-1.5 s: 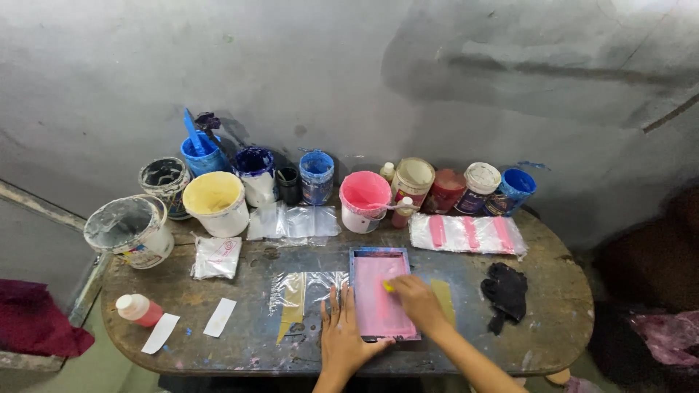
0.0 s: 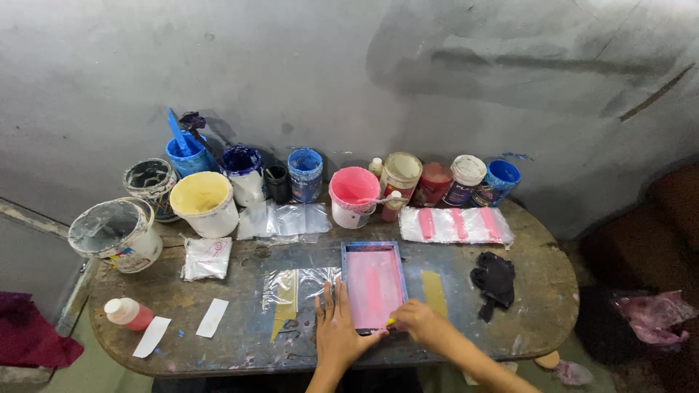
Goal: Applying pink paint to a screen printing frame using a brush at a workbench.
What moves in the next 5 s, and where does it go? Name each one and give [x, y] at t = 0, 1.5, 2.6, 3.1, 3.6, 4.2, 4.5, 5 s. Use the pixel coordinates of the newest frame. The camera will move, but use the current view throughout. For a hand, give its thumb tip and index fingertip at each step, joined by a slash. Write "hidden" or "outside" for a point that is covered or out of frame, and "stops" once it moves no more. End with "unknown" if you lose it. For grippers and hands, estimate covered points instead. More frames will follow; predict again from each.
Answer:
small yellow paint applicator: [391, 322] [383, 281] hidden hidden [356, 267] [363, 266] [368, 309] [372, 255]
right hand: [395, 326]/[390, 324] [380, 283]/[390, 293] [378, 266]/[376, 259] [367, 273]/[363, 268] [363, 275]/[361, 273] [369, 269]/[363, 266] [373, 315]/[370, 312] [377, 257]/[371, 257]

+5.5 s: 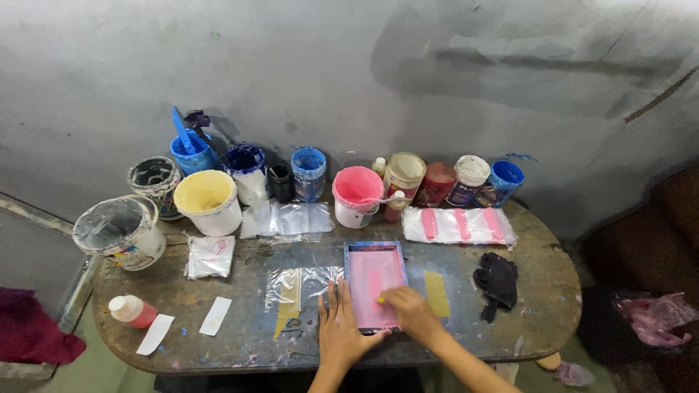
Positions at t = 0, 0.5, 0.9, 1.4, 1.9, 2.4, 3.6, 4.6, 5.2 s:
small yellow paint applicator: [381, 299] [387, 265] [381, 255] [386, 290] [383, 273] [381, 296] [377, 312] [381, 277] [389, 309]
left hand: [390, 332]/[343, 283] [365, 294]/[349, 272] [350, 266]/[336, 260] [351, 271]/[342, 253] stops
right hand: [392, 305]/[381, 301] [390, 267]/[383, 269] [383, 259]/[382, 260] [394, 292]/[387, 293] [384, 277]/[382, 278] [389, 296]/[379, 299] [382, 314]/[380, 314] [387, 279]/[383, 281] [398, 309]/[389, 310]

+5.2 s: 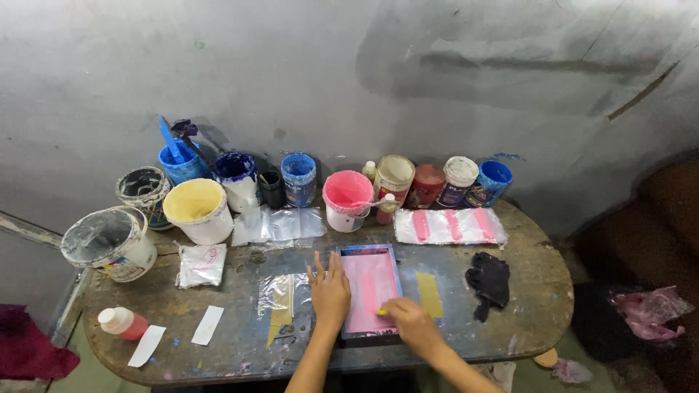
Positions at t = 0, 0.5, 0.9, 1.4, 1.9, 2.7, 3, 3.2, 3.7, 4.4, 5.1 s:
small yellow paint applicator: [382, 311] [374, 259] [383, 303] [386, 318] [370, 305] [378, 298] [381, 295] [356, 309] [360, 294] [362, 273] [358, 260]
left hand: [341, 275]/[337, 255] [341, 276]/[336, 256] [341, 276]/[335, 254] [341, 275]/[335, 253] [341, 275]/[336, 255] [380, 335]/[333, 289] [382, 333]/[332, 288] [366, 331]/[334, 288] [380, 335]/[332, 288] stops
right hand: [391, 311]/[382, 312] [377, 260]/[373, 261] [388, 309]/[384, 305] [388, 322]/[383, 322] [369, 314]/[370, 311] [367, 298]/[368, 293] [383, 298]/[388, 295] [356, 314]/[363, 311] [366, 302]/[370, 295] [361, 282]/[367, 291] [366, 268]/[368, 267]

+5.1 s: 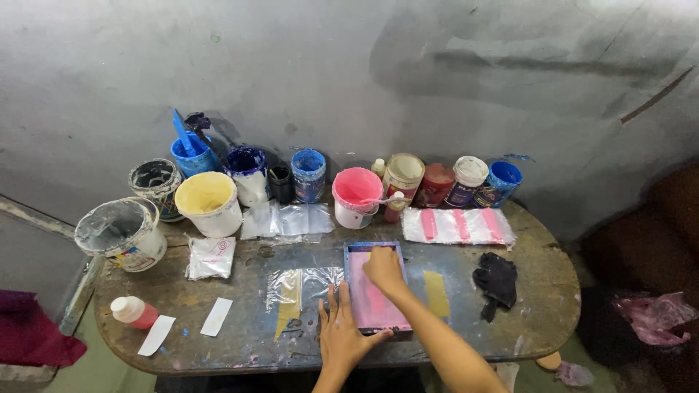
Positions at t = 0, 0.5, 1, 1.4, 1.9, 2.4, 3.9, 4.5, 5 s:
small yellow paint applicator: [367, 257] [360, 254] [365, 315] [374, 252] [379, 308] [382, 251] [387, 286] [374, 257] [377, 317]
right hand: [375, 265]/[377, 264] [366, 253]/[363, 257] [367, 322]/[370, 320] [375, 256]/[374, 258] [374, 323]/[381, 313] [383, 256]/[381, 256] [396, 290]/[390, 287] [371, 262]/[376, 261] [377, 323]/[379, 320]

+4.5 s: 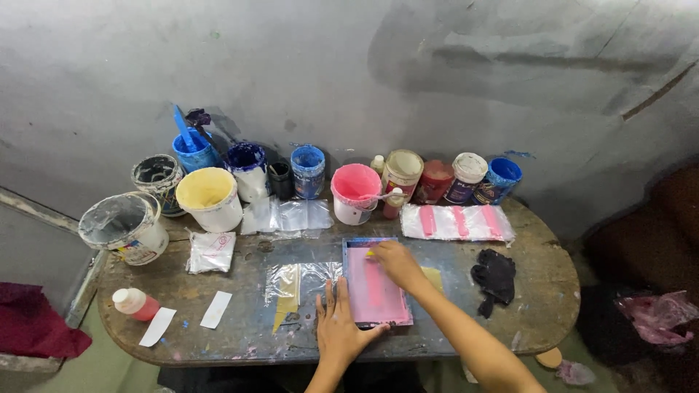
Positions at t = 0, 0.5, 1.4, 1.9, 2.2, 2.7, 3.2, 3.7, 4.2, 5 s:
small yellow paint applicator: [371, 253] [374, 312] [371, 313] [352, 250] [354, 297] [375, 244] [382, 310] [366, 246] [370, 309] [375, 290]
right hand: [368, 258]/[373, 257] [374, 318]/[376, 316] [372, 317]/[372, 315] [366, 256]/[350, 252] [363, 304]/[359, 301] [379, 249]/[373, 249] [384, 317]/[384, 315] [377, 254]/[366, 252] [370, 320]/[371, 315] [378, 296]/[374, 289]

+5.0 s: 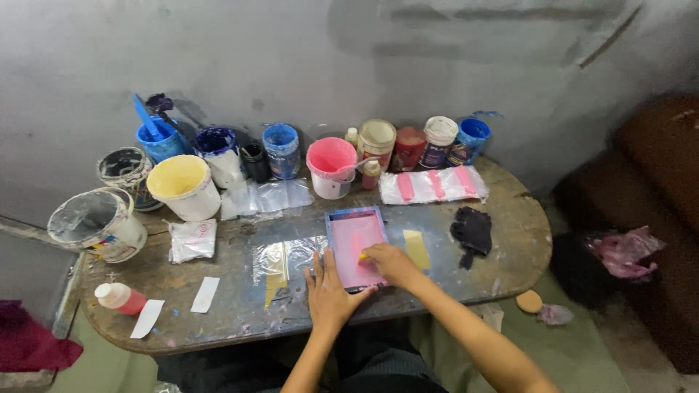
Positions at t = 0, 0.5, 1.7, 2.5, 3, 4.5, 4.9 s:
small yellow paint applicator: [363, 257] [366, 239] [367, 231] [371, 273] [369, 230] [350, 262] [354, 244]
right hand: [366, 262]/[361, 256] [369, 241]/[361, 242] [374, 238]/[368, 233] [375, 275]/[371, 279] [366, 234]/[377, 242] [355, 263]/[358, 265] [352, 247]/[358, 243]

